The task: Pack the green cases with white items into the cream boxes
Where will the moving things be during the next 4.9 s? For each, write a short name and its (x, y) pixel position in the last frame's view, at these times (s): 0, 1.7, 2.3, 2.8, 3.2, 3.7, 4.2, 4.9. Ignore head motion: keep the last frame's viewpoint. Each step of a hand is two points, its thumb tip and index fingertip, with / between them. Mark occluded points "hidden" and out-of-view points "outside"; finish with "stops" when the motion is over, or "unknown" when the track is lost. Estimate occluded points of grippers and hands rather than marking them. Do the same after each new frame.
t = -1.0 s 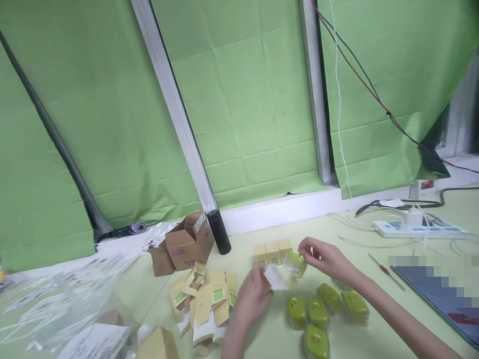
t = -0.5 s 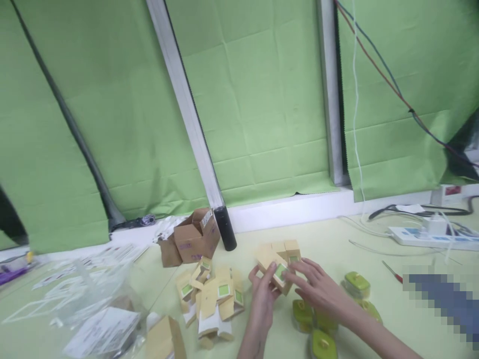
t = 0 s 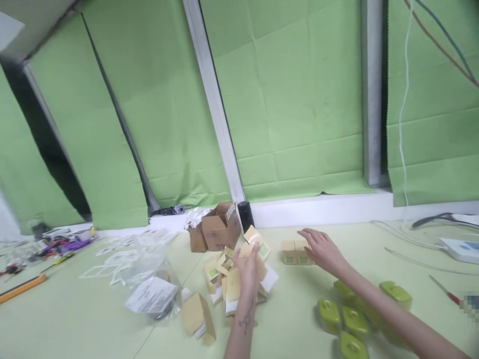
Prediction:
cream box with green label: (315, 251) (315, 288) (296, 269) (251, 234) (260, 249) (229, 260) stops
cream box with green label: (302, 252) (302, 252) (302, 252) (300, 251) (298, 250) (309, 251) (320, 290) (301, 287)
green case with loop: hidden (328, 277) hidden hidden hidden (346, 287) stops
left hand: (258, 244)/(248, 246) (310, 305)/(299, 277) (296, 267)/(289, 264) (255, 234)/(249, 235) (256, 241)/(252, 243) (266, 249)/(251, 231) (302, 300)/(316, 278) (311, 297)/(286, 275)
right hand: (307, 248)/(299, 238) (341, 270)/(342, 278) (330, 282)/(309, 274) (280, 247)/(274, 247) (284, 256)/(276, 258) (309, 253)/(308, 245) (329, 309)/(333, 303) (467, 318)/outside

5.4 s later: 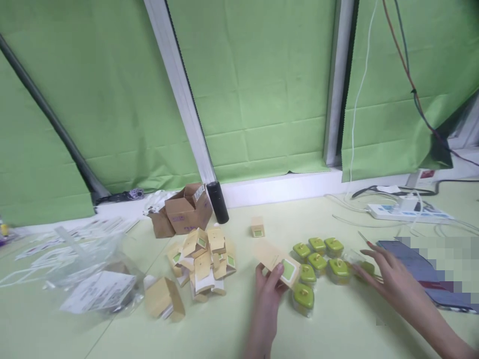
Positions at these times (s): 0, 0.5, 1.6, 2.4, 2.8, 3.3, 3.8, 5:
cream box with green label: (278, 264) (254, 249) hidden hidden hidden hidden hidden hidden
cream box with green label: (257, 227) (257, 227) (263, 233) (276, 256) (277, 260) (251, 252) (256, 235) (250, 223)
green case with loop: hidden hidden hidden hidden (282, 243) (286, 238) (296, 234) (278, 239)
left hand: (281, 266)/(275, 256) (251, 248)/(254, 246) (215, 212)/(191, 203) (260, 263)/(273, 244) (267, 259)/(271, 248) (250, 241)/(250, 243) (258, 222)/(250, 222) (306, 325)/(296, 289)
right hand: (355, 269)/(358, 256) (284, 261)/(267, 264) (261, 228)/(261, 222) (289, 272)/(288, 268) (283, 246)/(283, 250) (287, 241)/(280, 242) (288, 240)/(283, 235) (311, 293)/(309, 296)

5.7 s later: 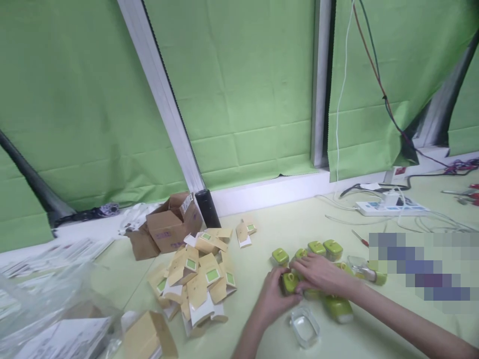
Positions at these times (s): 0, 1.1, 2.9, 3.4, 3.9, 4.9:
green case with loop: (289, 283) (273, 264) (295, 293) stops
green case with loop: (321, 267) (321, 267) (321, 267) (321, 267) (323, 265) (316, 240)
green case with loop: (302, 256) hidden (306, 254) (300, 252) (315, 243) hidden
right hand: (293, 290)/(292, 273) (269, 248)/(270, 255) (300, 250)/(297, 246) (296, 249)/(292, 243) (317, 244)/(313, 240) (313, 248)/(309, 243)

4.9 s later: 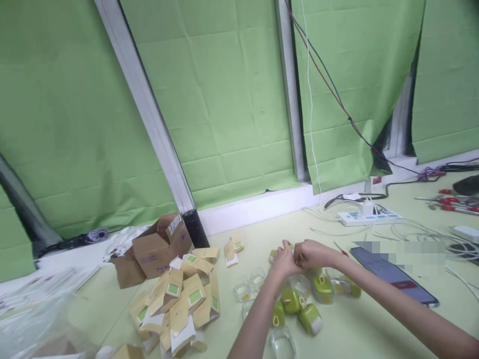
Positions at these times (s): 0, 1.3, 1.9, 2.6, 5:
green case with loop: (298, 255) (304, 246) stops
green case with loop: (323, 287) (323, 282) (339, 285) (349, 324) (349, 324)
green case with loop: (351, 287) (351, 287) (342, 280) (330, 270) outside
left hand: (303, 268)/(291, 246) (329, 296)/(318, 268) (330, 298)/(319, 263) (346, 290)/(330, 251) (274, 348)/(276, 336)
right hand: (295, 264)/(292, 260) (319, 248)/(318, 246) (334, 278)/(340, 286) (341, 266)/(341, 273) unknown

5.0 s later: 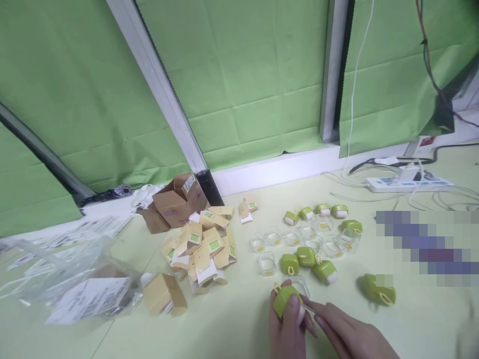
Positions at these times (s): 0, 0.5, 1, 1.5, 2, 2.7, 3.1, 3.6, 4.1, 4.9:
green case with loop: (289, 264) (289, 264) (289, 264) (289, 264) (289, 264) (289, 264) (289, 264) (289, 264) (289, 264) (268, 235)
green case with loop: (287, 302) (301, 307) (294, 296) (300, 283) (293, 277) (302, 298) (303, 301) (307, 305) (269, 297) (264, 289)
thin red-handled tool: hidden hidden hidden (327, 285) (319, 282) (321, 289) (322, 292) (325, 309) (304, 279) (302, 246)
left hand: (291, 295)/(290, 283) (307, 300)/(308, 288) (323, 321)/(291, 271) (311, 293)/(297, 270) (298, 279)/(292, 261) (289, 284)/(300, 284) (288, 286)/(299, 281) (306, 318)/(299, 296) (276, 302)/(275, 279) (262, 230)/(270, 224)

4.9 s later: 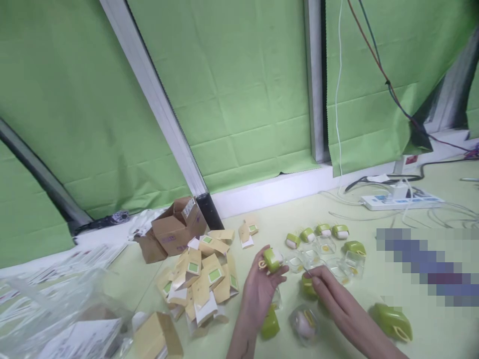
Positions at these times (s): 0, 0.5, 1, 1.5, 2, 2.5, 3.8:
green case with loop: (271, 260) (268, 280) (275, 283) (273, 285) (263, 281) (239, 271) hidden
thin red-handled tool: (307, 272) (297, 278) (292, 287) (290, 289) (287, 280) (272, 276) (287, 278)
left hand: (264, 256)/(272, 248) (269, 276)/(271, 270) (282, 284)/(277, 272) (282, 294)/(274, 273) (276, 288)/(266, 269) (245, 264)/(244, 260) (275, 276)/(270, 262)
right hand: (312, 280)/(303, 280) (296, 282)/(290, 281) (297, 294)/(288, 288) (296, 295)/(286, 290) (288, 289)/(285, 284) (269, 284)/(266, 277) (277, 278)/(287, 291)

